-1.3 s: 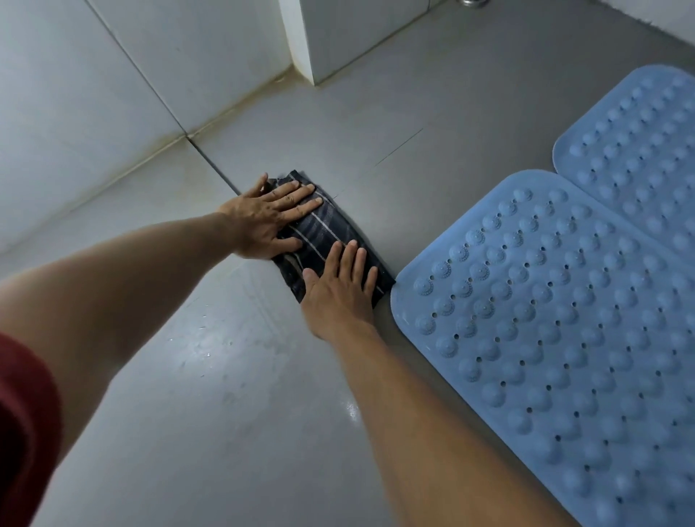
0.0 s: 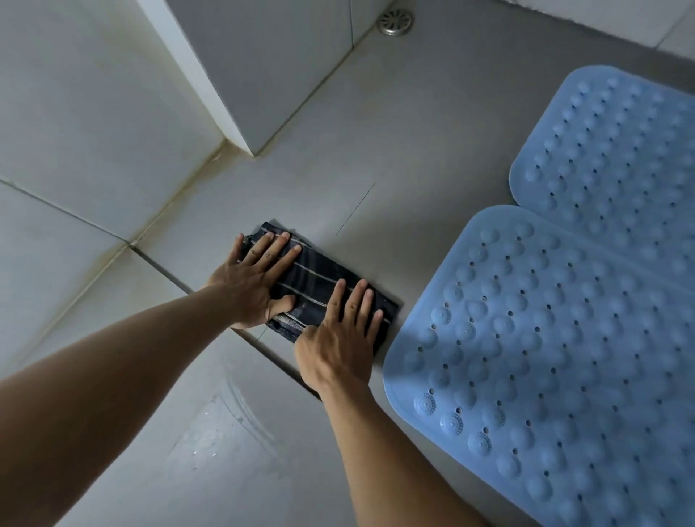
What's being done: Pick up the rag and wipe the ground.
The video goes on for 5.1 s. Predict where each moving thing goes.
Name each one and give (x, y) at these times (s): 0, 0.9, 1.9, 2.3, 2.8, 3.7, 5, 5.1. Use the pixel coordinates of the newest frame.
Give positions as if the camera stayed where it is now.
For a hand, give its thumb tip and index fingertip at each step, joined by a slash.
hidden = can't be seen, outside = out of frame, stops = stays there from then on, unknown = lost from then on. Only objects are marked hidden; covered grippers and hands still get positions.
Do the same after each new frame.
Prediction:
dark plaid rag: (317, 290) (388, 199) (447, 129) (463, 107) (500, 63) (525, 33) hidden hidden
left hand: (301, 294)/(299, 243) (380, 196)/(378, 156) (442, 121)/(433, 91) (458, 99)/(450, 68) (494, 53)/(490, 25) outside unknown
right hand: (321, 323)/(350, 277) (402, 212)/(427, 187) (460, 141)/(480, 115) (480, 116)/(498, 90) (519, 70)/(536, 44) (576, 21)/(583, 20) unknown

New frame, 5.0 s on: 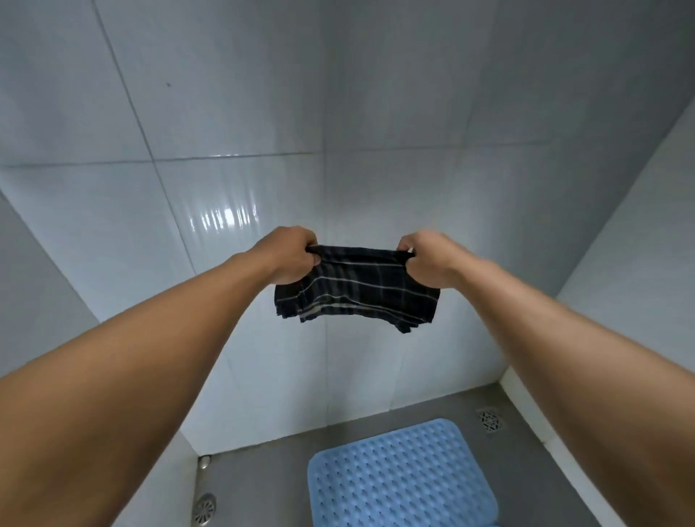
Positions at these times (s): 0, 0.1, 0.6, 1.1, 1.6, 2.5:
dark plaid rag: (356, 286) (377, 267) (519, 180) outside outside outside
left hand: (316, 253)/(315, 258) (338, 229)/(336, 235) (479, 124)/(474, 131) (678, 93)/(670, 102) outside outside
right hand: (417, 261)/(395, 262) (444, 244)/(423, 244) (641, 150)/(611, 165) outside outside outside

